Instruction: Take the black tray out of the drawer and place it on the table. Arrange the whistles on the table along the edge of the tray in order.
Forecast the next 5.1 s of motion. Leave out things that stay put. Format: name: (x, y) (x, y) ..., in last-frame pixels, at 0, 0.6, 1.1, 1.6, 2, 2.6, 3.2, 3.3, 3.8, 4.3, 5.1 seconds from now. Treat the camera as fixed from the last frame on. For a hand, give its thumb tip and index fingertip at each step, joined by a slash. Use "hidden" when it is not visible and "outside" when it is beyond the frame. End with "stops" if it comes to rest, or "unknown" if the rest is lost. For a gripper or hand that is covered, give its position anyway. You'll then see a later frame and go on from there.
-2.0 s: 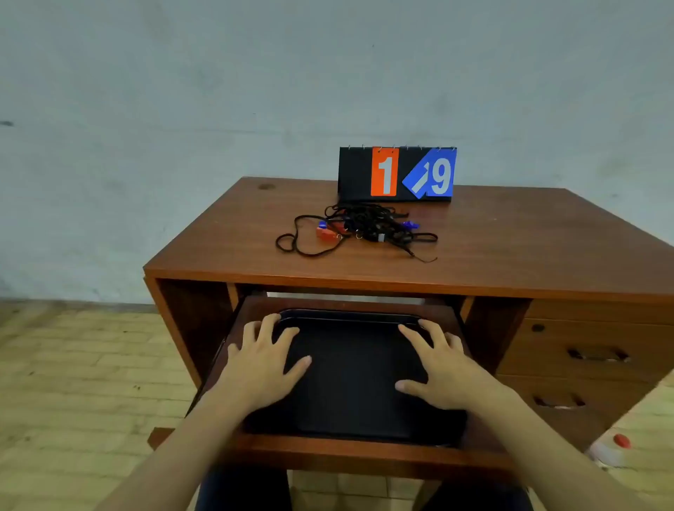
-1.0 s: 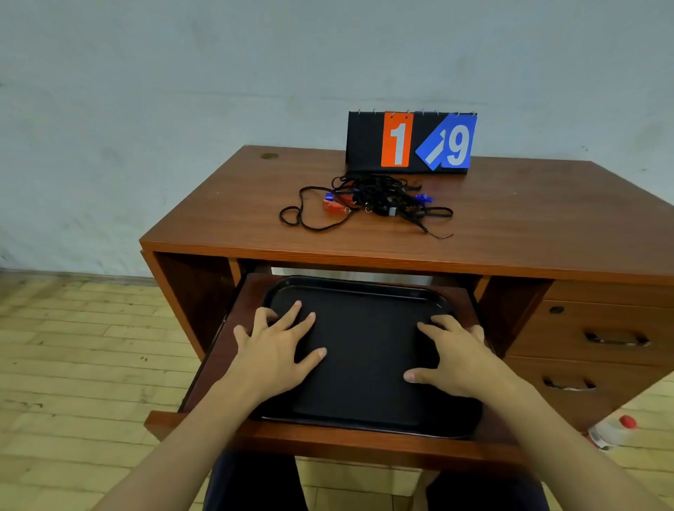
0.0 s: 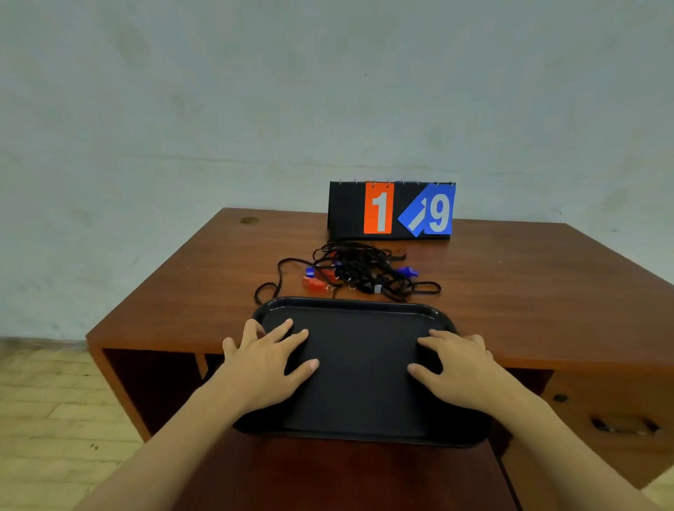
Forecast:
black tray: (360, 371) (359, 327) (348, 318) stops
red whistle: (314, 284) (314, 284) (314, 284) (314, 284) (313, 273) (312, 256) (312, 247) (311, 248) (307, 264) (306, 270) (307, 273)
red whistle: (329, 275) (329, 275) (329, 275) (329, 275) (329, 275) (330, 254) (342, 243) (342, 244) (338, 249) (337, 249) (327, 264)
bunch of black lanyards: (360, 268) (360, 268) (360, 268) (365, 254) (359, 252) (387, 246) stops
left hand: (317, 359)/(308, 325) (321, 289)/(321, 277) (320, 250)/(317, 249) (319, 256)/(319, 256) (319, 256)/(319, 259) (312, 255)/(315, 251) (317, 245)/(313, 238) (316, 244)/(314, 240) (314, 255)/(319, 253) (313, 258)/(315, 259) (313, 257)/(315, 260)
right hand: (405, 365)/(416, 336) (393, 293)/(397, 282) (357, 256)/(349, 245) (377, 249)/(377, 242) (363, 246)/(355, 237) (332, 260)/(324, 261) (334, 247)/(337, 242) (334, 249)/(334, 238) (334, 252)/(327, 240) (332, 255)/(327, 245) (326, 260)/(323, 249)

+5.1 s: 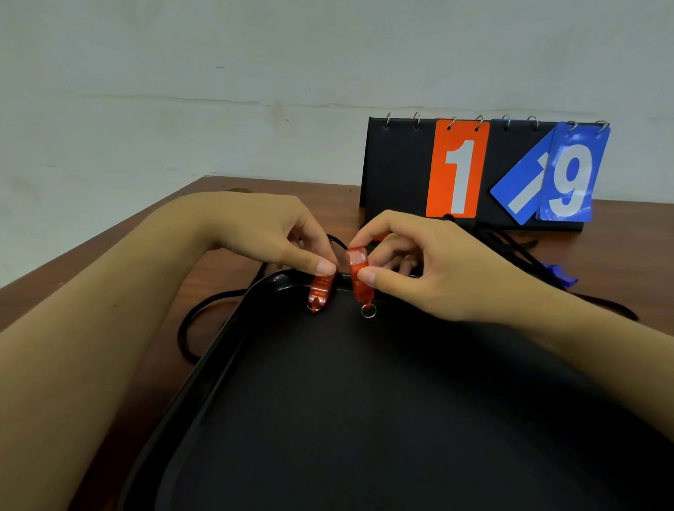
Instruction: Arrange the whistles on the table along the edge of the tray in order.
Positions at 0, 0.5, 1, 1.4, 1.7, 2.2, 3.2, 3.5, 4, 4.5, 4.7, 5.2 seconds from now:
red whistle: (320, 290) (333, 291) stops
red whistle: (361, 277) (358, 289) stops
blue whistle: (319, 244) (319, 244) (320, 245) (320, 246) (322, 249) (335, 214) (367, 201) (377, 208) (397, 247) (383, 287) (380, 291) (370, 298)
black whistle with grey tip: (395, 264) (395, 264) (395, 264) (395, 264) (398, 262) (400, 233) (397, 210) (398, 208) (408, 207) (405, 215) stops
left hand: (332, 263)/(337, 267) (342, 266)/(344, 270) (352, 251)/(349, 270) (323, 238)/(322, 237) (331, 254)/(321, 247) (345, 230)/(354, 201) (367, 188)/(362, 192) (384, 207)/(385, 189) (399, 243)/(408, 224) (394, 273)/(391, 263) (396, 272)/(391, 270) (385, 277)/(386, 274)
right hand: (362, 273)/(355, 247) (358, 279)/(358, 266) (370, 245)/(368, 243) (394, 245)/(383, 240) (389, 255)/(390, 238) (398, 230)/(388, 219) (397, 210)/(394, 205) (399, 208)/(393, 202) (406, 211)/(400, 207) (404, 215)/(402, 212) (405, 216)/(401, 213) (404, 214)/(396, 186)

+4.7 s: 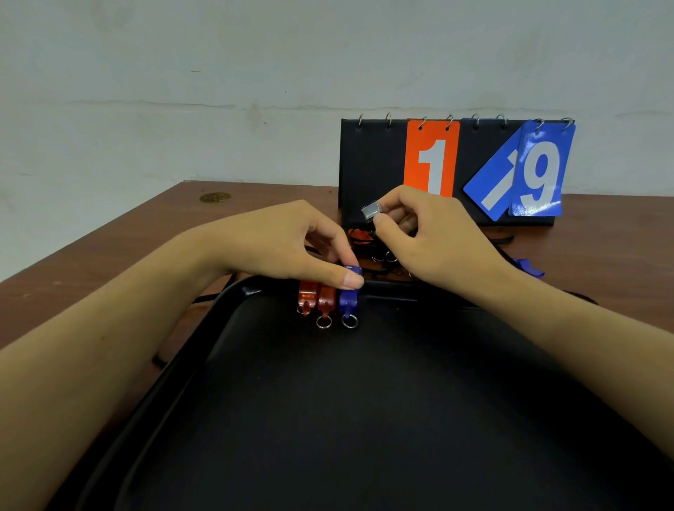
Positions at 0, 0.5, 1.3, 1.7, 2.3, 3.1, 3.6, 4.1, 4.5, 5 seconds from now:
black whistle with grey tip: (375, 216) (375, 217) (378, 269) (372, 287) (363, 289) (363, 301) stops
red whistle: (360, 235) (360, 235) (360, 235) (360, 235) (360, 235) (360, 235) (360, 235) (355, 246) (356, 243) (347, 207)
blue whistle: hidden hidden hidden hidden hidden hidden hidden hidden (402, 249) (418, 214)
bunch of black lanyards: (384, 259) (384, 259) (384, 259) (384, 259) (384, 259) (396, 241) (398, 246) (399, 249) (416, 252) (416, 252)
left hand: (363, 272)/(361, 270) (354, 277)/(357, 274) (331, 218)/(339, 223) (348, 207)/(360, 208) (346, 212)/(363, 214) (349, 228)/(366, 225) (353, 250)/(361, 241) (352, 246)/(355, 241) (350, 235)/(348, 236) (344, 196)/(336, 197)
right hand: (374, 216)/(371, 213) (373, 214)/(365, 187) (378, 260)/(365, 247) (369, 282)/(362, 265) (364, 284)/(362, 267) (419, 213)/(406, 213) (414, 249)/(403, 231) (422, 242)/(403, 235) (405, 249)/(404, 247) (415, 222)/(423, 213)

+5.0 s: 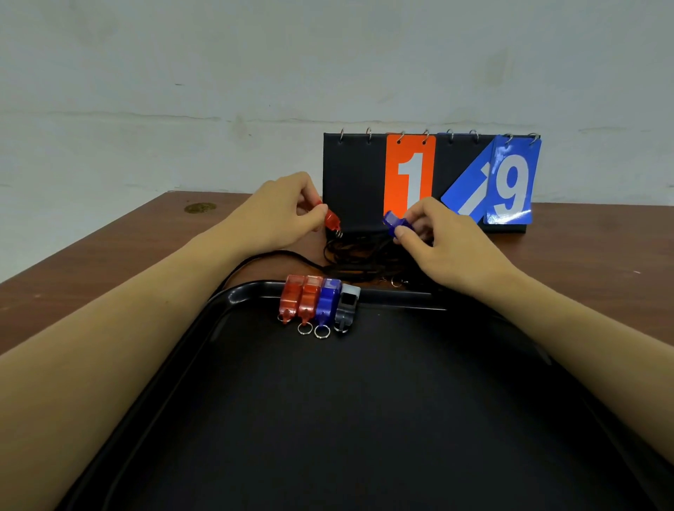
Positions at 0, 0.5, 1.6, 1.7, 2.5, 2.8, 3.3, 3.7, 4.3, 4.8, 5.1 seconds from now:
red whistle: (329, 218) (349, 224) (366, 308) stops
blue whistle: (397, 223) (405, 219) (397, 228) (397, 227) (399, 221) (398, 221) (390, 302) (387, 303) (380, 308) stops
bunch of black lanyards: (379, 258) (379, 258) (379, 258) (379, 258) (379, 258) (379, 258) (379, 258) (379, 258) (379, 258) (379, 258) (408, 261)
left hand: (327, 206)/(319, 208) (351, 196)/(352, 209) (379, 281)/(378, 284) (378, 280)/(378, 282) (375, 282)/(376, 280) (376, 277)/(374, 278) (361, 253)/(362, 264) (357, 252)/(358, 264) (361, 256)/(362, 268) (364, 252)/(374, 257) (369, 254)/(380, 257)
right hand: (395, 231)/(403, 222) (396, 227)/(401, 204) (389, 238)/(398, 216) (390, 238)/(397, 215) (388, 232)/(399, 215) (391, 215)/(390, 196) (378, 285)/(384, 283) (376, 285)/(384, 285) (398, 247)/(409, 253) (420, 278)/(422, 272) (405, 270)/(417, 279)

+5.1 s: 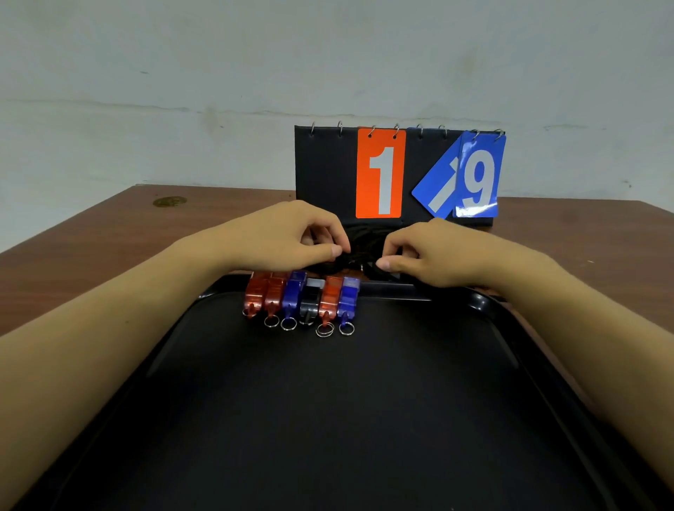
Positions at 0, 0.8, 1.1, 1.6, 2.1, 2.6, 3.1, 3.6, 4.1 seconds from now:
black whistle with grey tip: hidden (355, 274) (355, 273) (346, 270) (325, 270) (326, 270) (332, 225) (342, 218) (371, 245)
blue whistle: hidden (460, 265) (460, 265) (464, 239) (414, 218) (429, 231) (425, 222) (413, 222) (413, 231)
bunch of black lanyards: (369, 251) (388, 251) (400, 254) stops
left hand: (339, 246)/(350, 249) (342, 255)/(348, 262) (348, 253)/(364, 266) (342, 250)/(353, 259) (323, 259)/(325, 257) (317, 266)/(328, 258) (320, 227)/(331, 215) (334, 228)/(339, 214) (368, 252)/(376, 226)
right hand: (375, 262)/(387, 270) (419, 202)/(409, 213) (455, 229)/(452, 233) (455, 240)/(447, 231) (418, 209)/(411, 205) (424, 218)/(422, 226) (416, 225)/(412, 218) (407, 226)/(401, 215) (404, 230)/(413, 215)

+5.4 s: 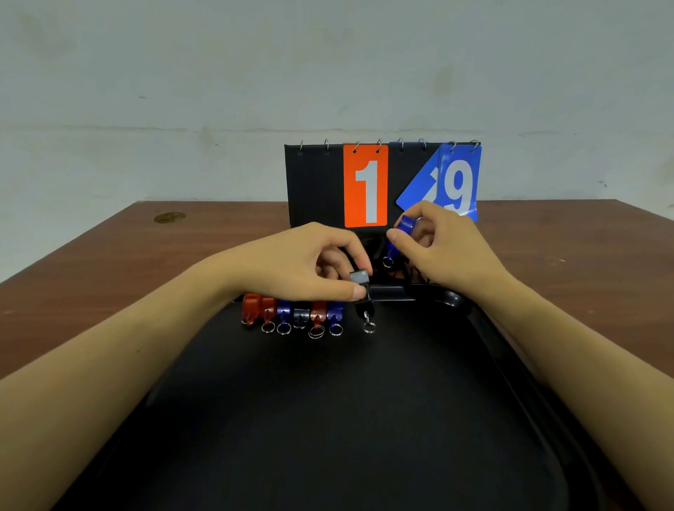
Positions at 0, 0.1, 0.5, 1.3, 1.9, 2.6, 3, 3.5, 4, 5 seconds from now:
black whistle with grey tip: (362, 294) (362, 298) (364, 298) (355, 302) stops
blue whistle: (400, 237) (399, 238) (399, 237) (401, 235) (406, 229) (387, 272) (383, 301) (377, 288) (374, 301) (370, 307)
left hand: (362, 289)/(369, 272) (362, 294)/(370, 277) (364, 294)/(373, 275) (354, 290)/(362, 278) (354, 289)/(366, 284) (329, 237)/(337, 238) (303, 244)/(317, 244) (306, 248)/(319, 247) (306, 250)/(320, 249) (324, 244)/(337, 254)
right hand: (388, 232)/(400, 225) (387, 232)/(398, 225) (388, 232)/(399, 225) (390, 231)/(401, 224) (397, 221)/(411, 215) (384, 266)/(378, 250) (374, 288)/(376, 279) (369, 271)/(368, 266) (363, 289)/(368, 278) (409, 236)/(389, 228)

